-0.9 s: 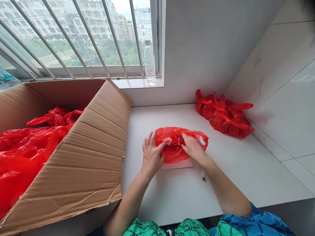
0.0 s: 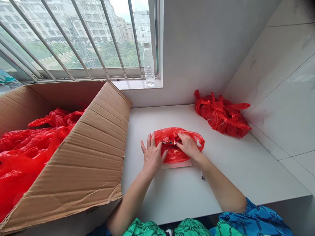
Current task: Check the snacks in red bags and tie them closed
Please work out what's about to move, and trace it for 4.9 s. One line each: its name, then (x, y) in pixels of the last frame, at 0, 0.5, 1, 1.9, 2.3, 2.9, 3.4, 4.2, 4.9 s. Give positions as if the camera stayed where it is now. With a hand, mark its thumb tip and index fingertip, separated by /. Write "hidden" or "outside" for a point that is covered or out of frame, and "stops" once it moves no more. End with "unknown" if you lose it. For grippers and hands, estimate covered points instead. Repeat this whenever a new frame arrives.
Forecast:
small red wrapped candy: hidden hidden (178, 151) (168, 140) (170, 141) (169, 145) (170, 148) (176, 151) (176, 151)
left hand: (166, 149)/(163, 144) (168, 153)/(166, 141) (176, 157)/(174, 161) (165, 145)/(164, 142) (169, 147)/(168, 143) (171, 150)/(171, 143) (172, 150)/(173, 148) (161, 143)/(160, 136) (164, 145)/(165, 139)
right hand: (177, 142)/(175, 139) (183, 143)/(180, 141) (191, 149)/(189, 149) (183, 145)/(178, 142) (182, 146)/(178, 140) (176, 147)/(173, 144) (176, 149)/(175, 150) (186, 144)/(183, 142) (188, 140)/(182, 137)

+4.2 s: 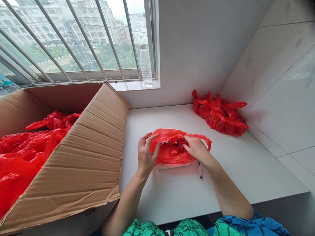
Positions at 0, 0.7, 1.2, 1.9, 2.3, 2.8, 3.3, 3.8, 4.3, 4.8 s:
red plastic snack bag: (174, 147) (175, 147) (175, 147) (171, 145) (175, 149) (177, 143) (170, 148) (168, 150) (172, 152) (172, 153)
left hand: (159, 143)/(158, 136) (161, 146)/(162, 139) (155, 155)/(148, 140) (140, 145)/(136, 130) (164, 130)/(169, 119) (172, 132)/(172, 118) (165, 126)/(172, 123) (150, 127)/(154, 123) (160, 143)/(157, 136) (167, 150)/(167, 142)
right hand: (184, 144)/(181, 142) (185, 140)/(179, 137) (201, 135)/(197, 129) (206, 121)/(206, 122) (164, 139)/(163, 120) (177, 118)/(171, 116) (173, 129)/(173, 129) (186, 152)/(193, 157) (187, 158)/(185, 136) (168, 155)/(167, 138)

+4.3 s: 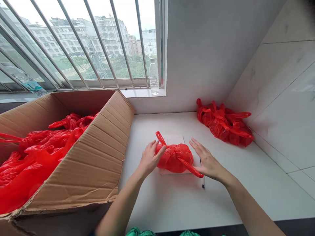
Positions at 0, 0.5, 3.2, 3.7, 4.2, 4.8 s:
red plastic snack bag: (175, 158) (175, 160) hidden (79, 120) stops
red plastic snack bag: (205, 114) (205, 114) (205, 114) (205, 114) (190, 115) (178, 155)
left hand: (164, 148)/(161, 141) (170, 155)/(170, 148) unknown
right hand: (189, 164)/(188, 142) (171, 160)/(171, 144) (203, 143)/(200, 143) (190, 115)/(192, 112) (197, 110)/(193, 113) (191, 154)/(192, 158)

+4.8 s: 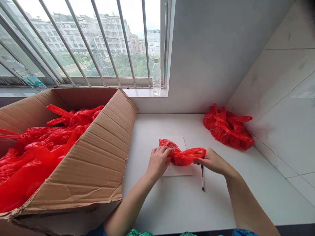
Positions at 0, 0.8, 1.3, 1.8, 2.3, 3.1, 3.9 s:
red plastic snack bag: (180, 156) (174, 152) (176, 159) (176, 156) (177, 156) (174, 156) (174, 153)
left hand: (168, 156)/(174, 150) (167, 149)/(167, 153) (170, 154)/(172, 147) (172, 160)/(173, 150) (166, 155)/(166, 156) (163, 151)/(165, 154) (166, 151)/(169, 152)
right hand: (193, 156)/(194, 160) (183, 149)/(181, 150) (182, 151)/(180, 151) (173, 164)/(173, 149) (186, 158)/(192, 164) (188, 156)/(191, 163) (185, 154)/(184, 153)

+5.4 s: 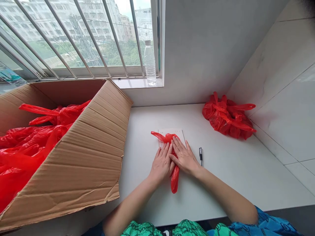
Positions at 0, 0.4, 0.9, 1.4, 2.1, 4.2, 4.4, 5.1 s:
red plastic snack bag: (172, 149) (172, 150) (170, 154) (171, 155) outside (40, 112) stops
red plastic snack bag: (209, 111) (209, 111) (209, 111) (209, 111) (209, 111) (209, 111) (210, 109) (165, 155)
left hand: (173, 160)/(173, 145) (174, 159)/(173, 145) (174, 152)/(168, 148) (168, 158)/(169, 155) unknown

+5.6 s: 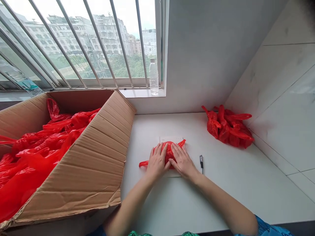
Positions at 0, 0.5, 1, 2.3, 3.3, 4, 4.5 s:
red plastic snack bag: (168, 153) (168, 151) (169, 151) (174, 152) (183, 157) (180, 154) (181, 160)
left hand: (168, 160)/(167, 145) (168, 160)/(167, 146) (167, 160)/(167, 146) (158, 148)/(158, 153) (163, 150)/(164, 152) (166, 164)/(173, 162) (153, 166)/(161, 167)
right hand: (170, 160)/(170, 144) (170, 160)/(171, 144) (170, 159)/(171, 144) (192, 146)/(191, 148) (191, 151)/(194, 156) (183, 162)/(181, 165) (183, 170)/(183, 147)

